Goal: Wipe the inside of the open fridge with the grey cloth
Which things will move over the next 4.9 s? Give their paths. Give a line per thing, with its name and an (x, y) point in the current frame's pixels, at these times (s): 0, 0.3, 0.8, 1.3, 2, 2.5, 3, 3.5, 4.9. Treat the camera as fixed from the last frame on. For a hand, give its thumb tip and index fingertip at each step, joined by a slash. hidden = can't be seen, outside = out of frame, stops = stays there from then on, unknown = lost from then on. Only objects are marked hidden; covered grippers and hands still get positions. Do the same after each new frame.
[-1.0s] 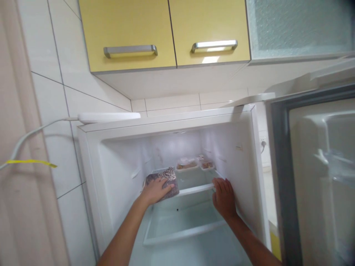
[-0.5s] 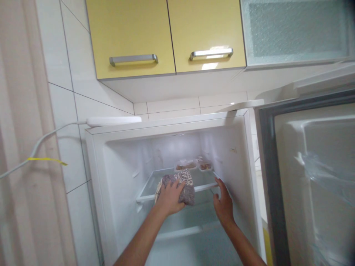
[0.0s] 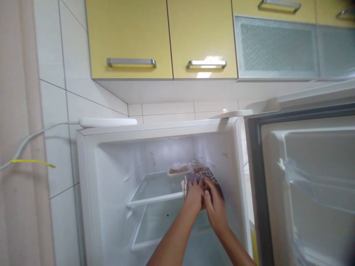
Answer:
grey patterned cloth: (202, 184) (201, 187) (189, 191) (198, 185) (196, 154) (207, 151) (198, 149) (206, 145) (198, 150)
left hand: (208, 196)/(210, 182) (182, 207)/(184, 190) (143, 211)/(147, 197) (142, 212)/(147, 197) (141, 211)/(147, 197) (142, 211)/(148, 198) (144, 209)/(148, 198) (144, 209)/(148, 197) (147, 212)/(149, 199)
right hand: (207, 193)/(205, 181) (197, 195)/(194, 184) (179, 203)/(181, 188) (199, 198)/(190, 185) (199, 171)/(189, 164) (202, 164)/(198, 160) (196, 156)/(193, 156) (201, 153)/(202, 152) (194, 154)/(192, 153)

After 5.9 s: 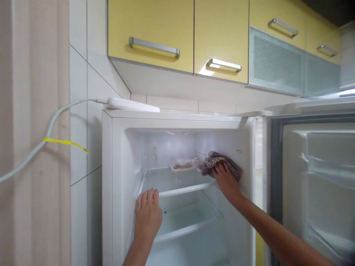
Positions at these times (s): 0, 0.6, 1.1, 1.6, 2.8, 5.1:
grey patterned cloth: (221, 165) (214, 141) (207, 147) (200, 151) (187, 144) (182, 143)
right hand: (216, 175)/(212, 168) (210, 146)/(208, 141) (203, 151)/(200, 149) (196, 153)/(193, 152) (186, 147)/(184, 142) (176, 146)/(184, 143)

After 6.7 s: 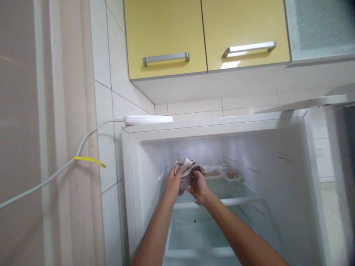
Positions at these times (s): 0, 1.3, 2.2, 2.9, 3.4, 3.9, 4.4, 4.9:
grey patterned cloth: (185, 174) (161, 167) (159, 175) (165, 169) (168, 165) (158, 180) (160, 178) (163, 173)
left hand: (181, 167)/(183, 167) (177, 171)/(180, 161) (169, 184)/(170, 176) unknown
right hand: (192, 172)/(186, 171) (182, 166)/(182, 160) (238, 203)/(232, 198) stops

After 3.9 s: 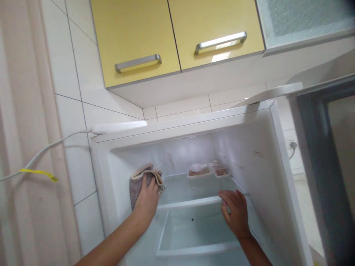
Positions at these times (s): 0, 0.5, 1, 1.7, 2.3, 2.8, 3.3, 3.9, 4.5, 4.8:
grey patterned cloth: (145, 184) (148, 182) (153, 176) (158, 170) (144, 186) (138, 170) (153, 155) (158, 151) (145, 164) (126, 178)

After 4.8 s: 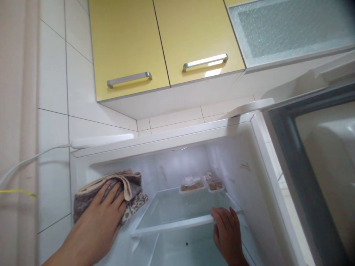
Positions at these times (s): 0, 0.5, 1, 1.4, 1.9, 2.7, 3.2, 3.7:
grey patterned cloth: (110, 197) (133, 177) (148, 167) (153, 173) (150, 185) (153, 198) (156, 212) (187, 210)
left hand: (126, 220)/(132, 202) (138, 188)/(141, 183) (155, 175)/(157, 173) (160, 184)/(162, 182) (157, 195)/(161, 193) unknown
right hand: (220, 223)/(210, 214) (221, 224)/(211, 214) (221, 222)/(211, 215) (220, 221)/(212, 215) (223, 224)/(212, 215) (226, 229)/(211, 214) (182, 249)/(181, 239) (199, 205)/(189, 203)

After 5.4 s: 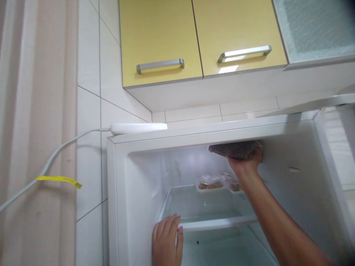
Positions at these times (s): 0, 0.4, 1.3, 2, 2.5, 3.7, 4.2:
grey patterned cloth: hidden (229, 155) (272, 148) (213, 149) (173, 155) (181, 153) (221, 148)

